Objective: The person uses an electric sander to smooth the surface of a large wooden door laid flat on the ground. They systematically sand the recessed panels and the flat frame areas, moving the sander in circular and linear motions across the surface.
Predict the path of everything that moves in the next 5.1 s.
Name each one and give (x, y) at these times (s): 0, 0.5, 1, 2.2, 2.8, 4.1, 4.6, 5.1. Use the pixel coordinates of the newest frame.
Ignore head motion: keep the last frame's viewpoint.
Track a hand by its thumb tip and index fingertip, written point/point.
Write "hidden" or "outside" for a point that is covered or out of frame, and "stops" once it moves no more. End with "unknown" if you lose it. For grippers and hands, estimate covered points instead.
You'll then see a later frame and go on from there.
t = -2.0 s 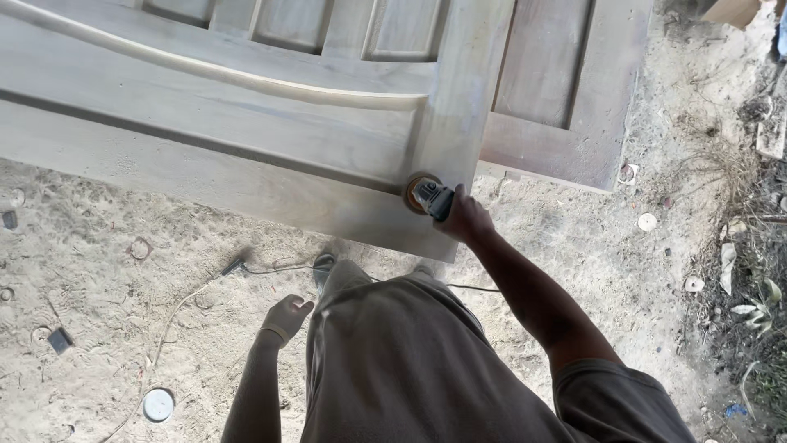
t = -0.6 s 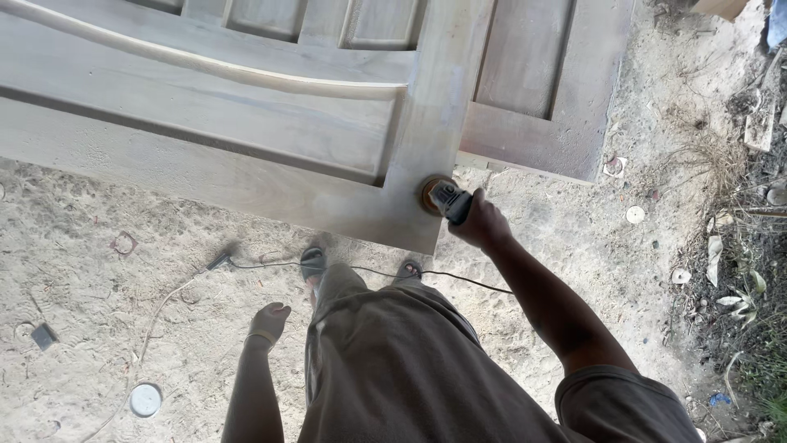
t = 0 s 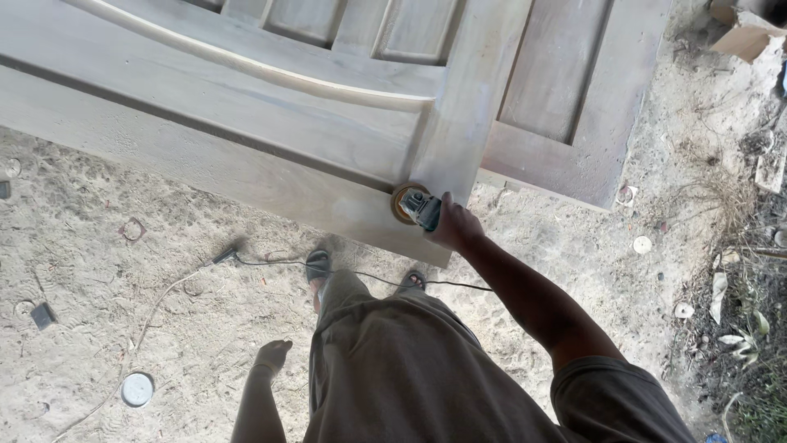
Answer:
teal corded disc sander: (427, 213) (463, 160) (431, 210) (205, 158) (296, 175) (349, 229) (443, 244) (306, 189)
left hand: (299, 331)/(293, 331) (295, 329)/(287, 330) (359, 272)/(355, 268) (245, 180)/(229, 162) (314, 221)/(309, 187) (374, 273)/(367, 243) (425, 290)/(434, 268) (317, 233)/(308, 198)
right hand: (428, 234)/(447, 200) (449, 176)/(480, 158) (418, 225)/(448, 208) (180, 167)/(214, 146) (272, 184)/(313, 180) (325, 245)/(363, 233) (415, 240)/(460, 266) (281, 195)/(333, 192)

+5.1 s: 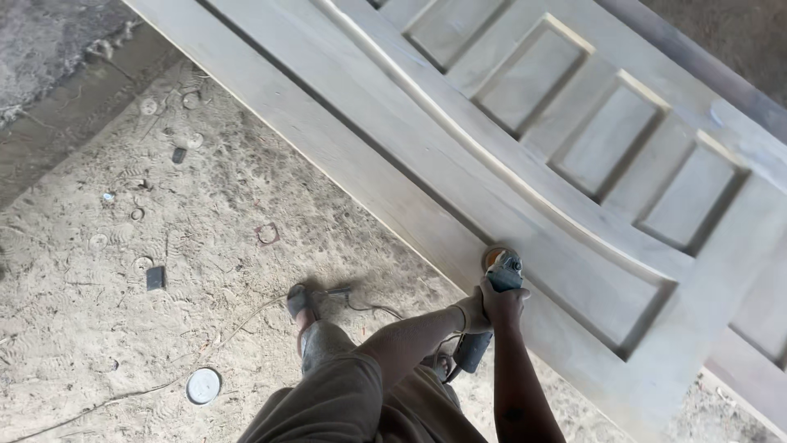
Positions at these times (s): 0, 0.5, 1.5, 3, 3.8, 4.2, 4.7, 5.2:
teal corded disc sander: (503, 281) (393, 178) (386, 196) (229, 66) (330, 136) (265, 74) (159, 0) (263, 61)
left hand: (503, 326)/(495, 286) (398, 219)/(390, 192) (391, 245)/(393, 220) (238, 95)/(240, 78) (295, 163)/(315, 148) (247, 105)/(261, 84) (175, 39)/(180, 27) (262, 106)/(274, 87)
right hand: (483, 278)/(525, 293) (376, 182)/(417, 187) (363, 200)/(408, 206) (210, 63)/(245, 67) (310, 129)/(343, 160) (249, 69)/(283, 88) (136, 2)/(174, 3) (235, 53)/(269, 61)

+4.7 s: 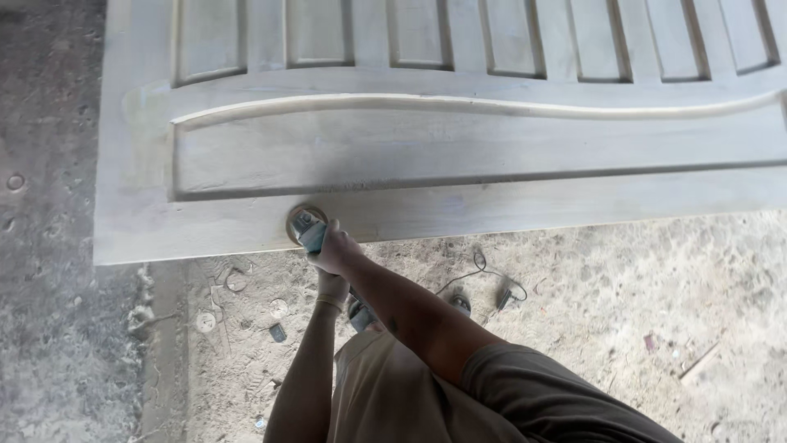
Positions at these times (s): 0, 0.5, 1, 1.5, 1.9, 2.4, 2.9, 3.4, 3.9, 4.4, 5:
teal corded disc sander: (315, 237) (440, 203) (534, 195) (468, 194) (350, 202) (230, 227) (182, 197) (171, 154) (172, 195) (187, 157) (195, 220)
left hand: (357, 254)/(336, 241) (471, 236)/(454, 214) (556, 235)/(544, 208) (491, 233)/(458, 215) (380, 237)/(350, 222) (278, 248)/(251, 239) (233, 197)/(217, 189) (218, 170)/(213, 165) (237, 201)/(213, 195) (228, 166)/(212, 166) (251, 214)/(232, 205)
right hand: (313, 257)/(336, 227) (433, 217)/(460, 198) (522, 202)/(555, 194) (453, 203)/(485, 198) (333, 217)/(369, 202) (214, 248)/(240, 216) (172, 216)/(187, 179) (154, 171)/(177, 135) (162, 210)/(170, 172) (171, 176)/(191, 142) (192, 234)/(195, 198)

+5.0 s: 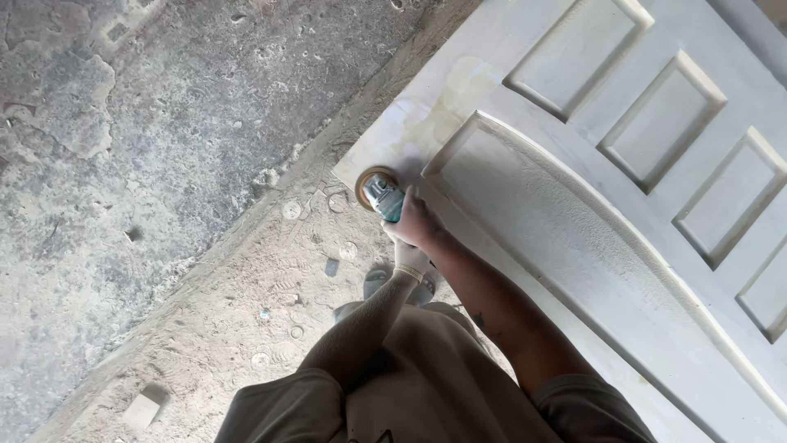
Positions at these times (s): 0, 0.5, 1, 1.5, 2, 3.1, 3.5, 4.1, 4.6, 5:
teal corded disc sander: (390, 204) (426, 162) (424, 163) (414, 113) (436, 88) (487, 38) outside outside outside outside
left hand: (431, 232)/(425, 213) (470, 194)/(443, 174) (461, 194)/(445, 177) (362, 171)/(349, 140) (352, 151)/(350, 127) (390, 70)/(381, 81) stops
right hand: (386, 224)/(410, 193) (423, 183)/(447, 151) (418, 181)/(450, 146) (402, 133)/(441, 100) (418, 97)/(464, 87) (475, 55)/(516, 35) outside outside outside outside

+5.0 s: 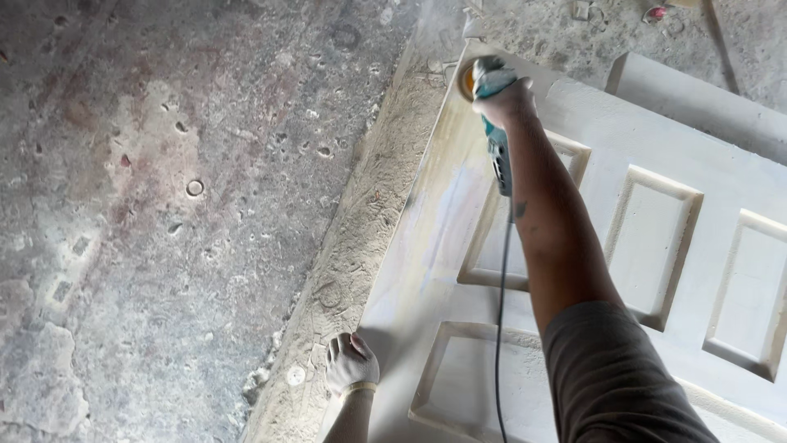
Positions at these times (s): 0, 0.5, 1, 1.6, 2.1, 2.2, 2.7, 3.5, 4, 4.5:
teal corded disc sander: (492, 90) (553, 113) (490, 135) (403, 275) (370, 366) (370, 384) (404, 307) (478, 134) (467, 195) (396, 358)
left hand: (353, 337)/(350, 341) (355, 338)/(349, 341) (352, 336)/(351, 341) (347, 336)/(343, 334) (282, 326)/(310, 334) (281, 321)/(311, 330) (344, 334)/(346, 337) (348, 346)/(340, 334) (343, 341)/(342, 350) (316, 325)/(339, 336)
right hand: (474, 112)/(523, 91) (531, 128)/(583, 112) (472, 157)/(517, 120) (395, 303)/(433, 261) (368, 396)/(400, 353) (367, 415)/(395, 374) (393, 333)/(429, 296) (460, 157)/(509, 131) (450, 216)/(500, 185) (386, 385)/(425, 348)

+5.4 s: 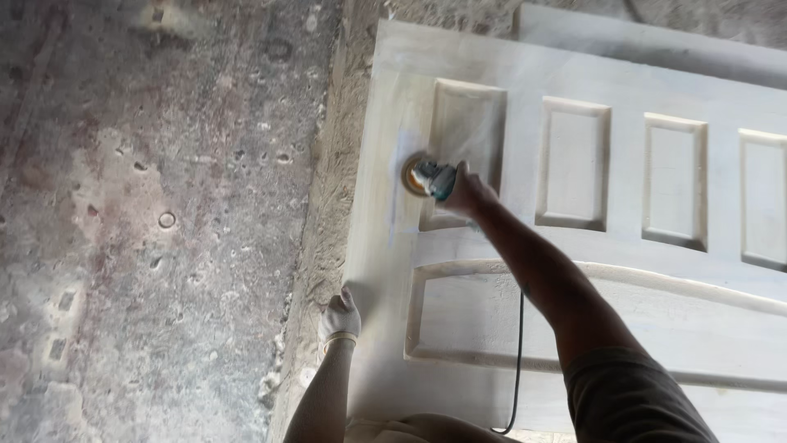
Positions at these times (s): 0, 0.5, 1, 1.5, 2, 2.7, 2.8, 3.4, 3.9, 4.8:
teal corded disc sander: (440, 182) (443, 102) (402, 210) (394, 295) (419, 189) (427, 138) (423, 158) (387, 282) (410, 381) outside
left hand: (345, 287)/(348, 304) (344, 278)/(346, 295) (334, 283)/(341, 292) (337, 279)/(340, 287) (343, 290)/(347, 305) (343, 278)/(347, 291) (341, 279)/(345, 291) (342, 304)/(344, 318) (340, 329)/(353, 320) (351, 357)/(352, 343)
right hand: (436, 209)/(461, 166) (428, 118)/(467, 91) (402, 236)/(422, 194) (396, 319)/(415, 284) (415, 213)/(441, 173) (422, 160)/(453, 125) (417, 184)/(447, 142) (385, 312)/(410, 275) (409, 406)/(434, 378) outside

